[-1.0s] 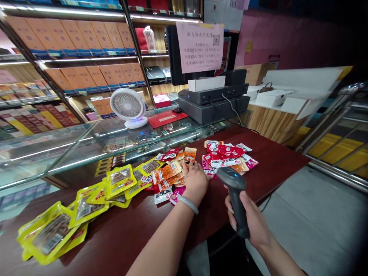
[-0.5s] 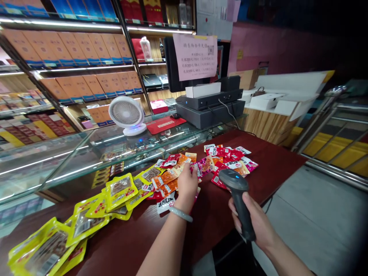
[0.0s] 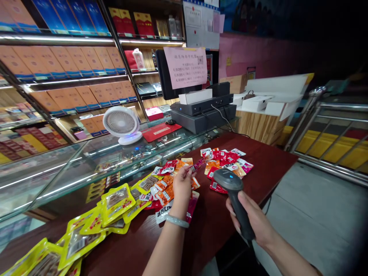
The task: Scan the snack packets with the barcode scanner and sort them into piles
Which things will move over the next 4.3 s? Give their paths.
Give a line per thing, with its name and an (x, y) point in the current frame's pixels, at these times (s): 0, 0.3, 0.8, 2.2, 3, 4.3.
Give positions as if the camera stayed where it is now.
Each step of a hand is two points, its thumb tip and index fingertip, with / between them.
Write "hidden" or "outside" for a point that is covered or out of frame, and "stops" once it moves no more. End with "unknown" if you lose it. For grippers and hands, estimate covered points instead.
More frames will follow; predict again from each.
black handheld barcode scanner: (235, 195) (235, 194) (229, 196) (243, 194) (259, 204) (264, 200)
magenta snack packet: (200, 163) (203, 167) hidden (174, 173) (178, 173) hidden
red and white snack packet: hidden hidden hidden (223, 185) (226, 183) (179, 166)
right hand: (238, 191)/(234, 207) (237, 190)/(234, 205) (232, 192)/(230, 207) (248, 191)/(243, 204) (265, 201)/(258, 216) (269, 195)/(262, 215)

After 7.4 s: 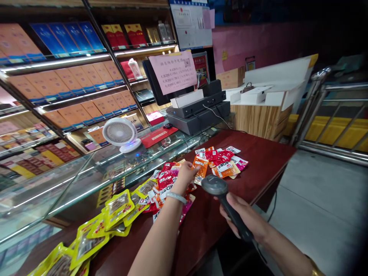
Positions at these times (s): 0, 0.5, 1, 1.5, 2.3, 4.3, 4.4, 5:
black handheld barcode scanner: (223, 199) (208, 184) (217, 183) (224, 184) (203, 185) (208, 191) (210, 189) (215, 188)
orange snack packet: (200, 169) (167, 184) hidden hidden hidden hidden hidden hidden
red and white snack packet: (205, 153) (205, 153) (210, 153) (206, 160) (178, 176) hidden hidden hidden
left hand: (200, 167)/(193, 166) (170, 174)/(166, 171) (211, 162)/(207, 149) (206, 170)/(200, 159) (176, 188)/(173, 177) (169, 170)/(165, 167) (178, 164)/(174, 163) (200, 157)/(197, 157)
right hand: (226, 193)/(218, 200) (210, 176)/(208, 186) (220, 175)/(216, 187) (227, 177)/(225, 190) (204, 179)/(204, 190) (210, 184)/(206, 193) (214, 183)/(209, 192) (217, 181)/(213, 190)

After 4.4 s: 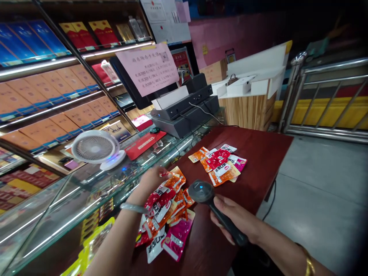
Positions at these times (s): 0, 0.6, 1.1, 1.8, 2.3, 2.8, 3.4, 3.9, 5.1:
black handheld barcode scanner: (212, 205) (216, 202) (216, 212) (216, 228) (243, 207) (244, 203) (218, 228) (204, 242) (258, 205)
orange snack packet: (198, 155) (200, 156) (192, 174) (171, 185) (171, 185) (171, 185) hidden hidden hidden
red and white snack packet: hidden hidden (214, 161) (214, 161) (216, 157) (202, 169) (177, 190) (153, 210) hidden
red and white snack packet: hidden hidden hidden hidden hidden hidden hidden (214, 174) (220, 167)
left hand: (171, 176)/(166, 174) (194, 161)/(192, 161) (182, 176)/(182, 177) (151, 197)/(147, 197) (210, 159)/(204, 158) unknown
right hand: (214, 198)/(210, 208) (218, 193)/(214, 204) (217, 203)/(213, 213) (219, 219)/(215, 228) (245, 197)/(235, 204) (247, 195)/(235, 201) (219, 218)/(214, 227) (204, 232)/(206, 245) (261, 194)/(249, 201)

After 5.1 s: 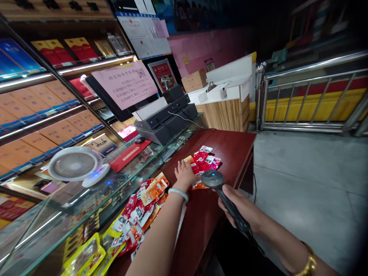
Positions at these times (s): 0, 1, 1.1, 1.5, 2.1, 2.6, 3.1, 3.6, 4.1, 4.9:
black handheld barcode scanner: (222, 195) (196, 217) (196, 219) (201, 217) (224, 202) (214, 205) (206, 203) (212, 195) (211, 194) (213, 187)
red and white snack packet: (195, 168) (157, 202) (140, 204) (141, 210) (141, 210) (141, 210) hidden hidden hidden hidden
orange snack packet: (200, 184) (200, 184) (200, 184) (200, 184) (193, 189) (186, 189) (174, 202) (179, 202) (184, 202) (184, 202)
orange snack packet: hidden hidden hidden hidden (174, 178) (174, 178) (174, 178) (187, 187) (174, 194) hidden
orange snack packet: (188, 160) (188, 160) (188, 160) (188, 160) (188, 160) (188, 160) (188, 160) (188, 160) (188, 160) (187, 174)
left hand: (200, 176)/(189, 163) (167, 204)/(153, 184) (153, 206)/(137, 190) (154, 207)/(140, 192) (192, 190)/(185, 182) (187, 190)/(182, 182) (172, 207)/(169, 191) (193, 177)/(185, 164) (190, 178)/(179, 183) (186, 179)/(179, 174)
right hand: (223, 186)/(217, 193) (198, 207)/(194, 218) (197, 210)/(194, 221) (201, 209)/(198, 218) (223, 194)/(216, 200) (215, 197)/(209, 204) (207, 194)/(201, 203) (213, 187)/(207, 195) (212, 187)/(208, 196) (213, 179)/(206, 186)

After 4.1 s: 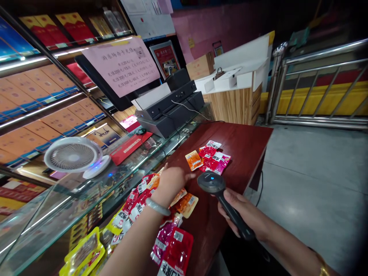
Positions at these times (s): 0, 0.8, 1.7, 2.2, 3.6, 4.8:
black handheld barcode scanner: (221, 199) (223, 190) (233, 194) (240, 193) (209, 229) (222, 222)
orange snack packet: (194, 160) (192, 171) (185, 180) (179, 186) hidden hidden
red and white snack packet: (210, 150) (210, 150) (210, 150) (210, 150) (175, 194) hidden
left hand: (195, 176)/(183, 180) (190, 176)/(183, 170) (203, 161)/(197, 164) (215, 146)/(203, 148) (171, 186)/(171, 189) (194, 173)/(190, 169)
right hand: (223, 191)/(217, 200) (225, 181)/(215, 188) (236, 184)/(227, 192) (241, 183)/(230, 190) (210, 221)/(207, 228) (222, 215)/(215, 216)

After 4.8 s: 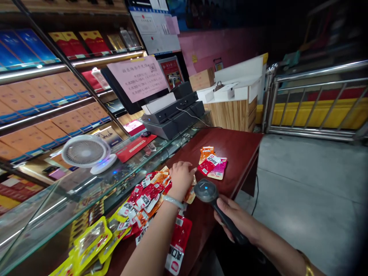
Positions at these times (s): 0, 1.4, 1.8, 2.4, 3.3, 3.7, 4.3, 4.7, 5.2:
black handheld barcode scanner: (216, 206) (224, 204) (223, 208) (248, 197) (217, 211) (215, 203) (232, 195) (223, 200) (214, 212)
red and white snack packet: (209, 164) (198, 171) (178, 186) (191, 188) stops
magenta snack packet: (218, 168) (218, 168) (218, 168) (221, 163) (181, 180) (181, 182) (181, 177) stops
orange snack packet: (205, 154) (205, 154) (205, 154) (205, 154) (205, 154) (205, 154) (205, 153) (195, 166) (173, 187)
left hand: (194, 169)/(190, 166) (192, 170)/(189, 169) (172, 184)/(169, 181) (215, 167)/(211, 165) (176, 179)/(174, 175) (183, 172)/(178, 166) (203, 160)/(198, 158) (192, 172)/(189, 172) (168, 189)/(161, 181)
right hand: (216, 199)/(210, 204) (225, 197)/(219, 203) (223, 201)/(219, 209) (250, 189)/(245, 200) (218, 204)/(212, 209) (216, 198)/(210, 204) (232, 189)/(228, 197) (224, 194)/(218, 201) (215, 206)/(211, 214)

